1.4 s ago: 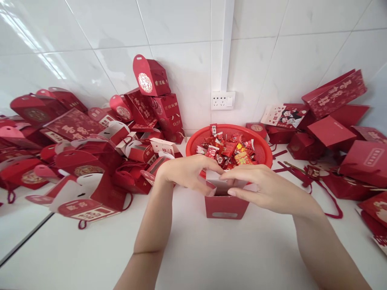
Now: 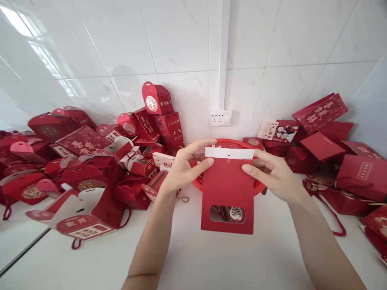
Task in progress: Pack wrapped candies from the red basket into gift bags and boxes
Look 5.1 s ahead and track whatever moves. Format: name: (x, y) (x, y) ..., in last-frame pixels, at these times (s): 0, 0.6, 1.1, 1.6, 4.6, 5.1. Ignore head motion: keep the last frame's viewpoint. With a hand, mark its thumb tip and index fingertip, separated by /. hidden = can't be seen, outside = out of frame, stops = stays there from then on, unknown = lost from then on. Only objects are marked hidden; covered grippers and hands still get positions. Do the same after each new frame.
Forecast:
red gift bag with window: (228, 193) (234, 197) (233, 199) (234, 193) hidden hidden
red gift bag with window: (322, 146) (322, 146) (322, 146) (322, 146) (322, 146) (315, 151)
left hand: (215, 159)/(217, 144) (219, 169)/(225, 154) (219, 170)/(224, 164) (221, 164)/(223, 166) (233, 183)/(235, 175) (233, 184)/(236, 178)
right hand: (242, 164)/(234, 157) (245, 161)/(239, 158) (244, 163)/(239, 163) (249, 163)/(245, 161) unknown

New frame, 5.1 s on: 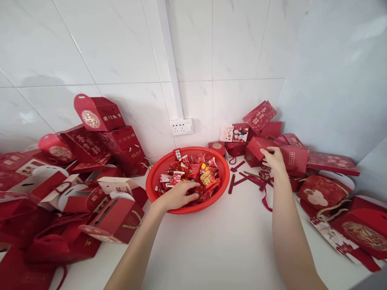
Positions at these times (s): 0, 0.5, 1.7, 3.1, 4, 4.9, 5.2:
red gift bag with window: (260, 149) (243, 151) (203, 167) (196, 231) (191, 226) (189, 227) (193, 225)
left hand: (198, 194)/(202, 187) (198, 194)/(202, 188) (187, 178)/(190, 154) (186, 205)/(189, 164) (186, 186)/(190, 169) (187, 185)/(191, 171) (190, 189)/(194, 175)
right hand: (260, 149)/(263, 149) (253, 147)/(255, 147) (215, 169)/(213, 150) (205, 188)/(205, 183) (207, 187)/(203, 179) (209, 182)/(205, 187) (211, 172)/(206, 176)

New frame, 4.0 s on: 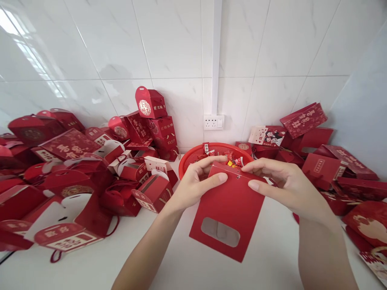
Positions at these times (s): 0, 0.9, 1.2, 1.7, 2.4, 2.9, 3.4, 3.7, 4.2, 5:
red gift bag with window: (229, 211) (223, 212) (226, 212) (237, 211) (226, 222) (226, 229) stops
left hand: (227, 175)/(229, 161) (227, 174)/(228, 163) (229, 178)/(231, 167) (229, 197)/(233, 183) (217, 218)/(210, 207) (220, 202)/(218, 199) (217, 197)/(222, 191) (217, 196)/(220, 199) (215, 198)/(222, 195) (218, 198)/(221, 196)
right hand: (248, 180)/(242, 172) (248, 176)/(242, 180) (250, 167)/(243, 170) (244, 173)/(247, 176) (235, 212)/(240, 209) (232, 172)/(229, 164) (233, 178)/(229, 173) (229, 171)/(227, 160) (228, 198)/(230, 189) (227, 196)/(231, 188)

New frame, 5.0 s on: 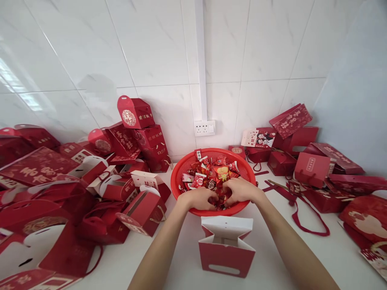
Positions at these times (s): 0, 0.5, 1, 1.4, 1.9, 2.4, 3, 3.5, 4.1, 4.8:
handful of red wrapped candies: hidden hidden (219, 176) (219, 169) (227, 166) (233, 164) (234, 168) stops
left hand: (215, 210)/(219, 206) (215, 206)/(212, 210) (219, 180)/(218, 185) (217, 175)/(215, 164) (208, 169)/(213, 163) (217, 209)/(230, 197) (220, 190)/(216, 189) (220, 207)/(224, 196) (222, 211)/(228, 203) (217, 192)/(224, 186)
right hand: (225, 206)/(228, 197) (218, 199)/(224, 196) (218, 183)/(221, 178) (221, 175)/(221, 166) (225, 169)/(226, 157) (229, 168)/(229, 161) (231, 163)/(234, 163) stops

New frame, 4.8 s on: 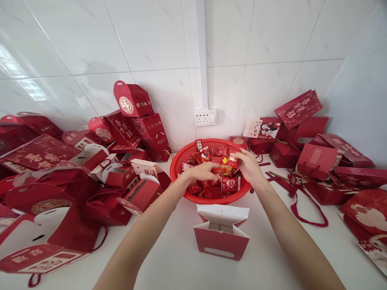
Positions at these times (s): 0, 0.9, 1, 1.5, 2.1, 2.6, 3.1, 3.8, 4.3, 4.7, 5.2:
handful of red wrapped candies: (233, 158) (230, 160) (231, 160) (235, 155) (242, 155) (247, 155) (246, 154) (245, 155) (247, 155) (248, 155) (240, 154)
left hand: (215, 182)/(222, 176) (217, 159)/(217, 156) (215, 157)/(219, 156) (213, 167)/(223, 168) (216, 166)/(225, 164) (215, 165)/(216, 164) (214, 143)/(209, 148) (217, 158)/(215, 158) (223, 161)/(219, 165) (233, 162)/(237, 165) (228, 151)/(232, 149)
right hand: (230, 154)/(233, 153) (225, 157)/(227, 157) (224, 156)/(227, 157) (228, 152)/(233, 151) (237, 146)/(242, 152) (245, 146)/(248, 150) (244, 147)/(245, 150) (245, 147)/(247, 150) (248, 146)/(249, 149) (247, 145)/(249, 150) (240, 146)/(239, 146)

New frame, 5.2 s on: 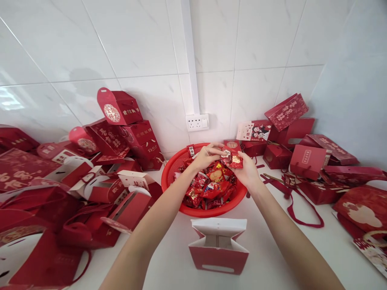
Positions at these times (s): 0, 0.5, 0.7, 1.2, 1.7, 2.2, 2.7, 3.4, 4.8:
left hand: (222, 156)/(226, 155) (220, 161)/(229, 156) (221, 176)/(226, 173) (211, 160)/(216, 160) (210, 176)/(212, 172) (205, 175)/(211, 171) (214, 182)/(212, 177) (214, 167)/(214, 163) (212, 174)/(222, 165)
right hand: (234, 151)/(233, 151) (232, 155)/(238, 152) stops

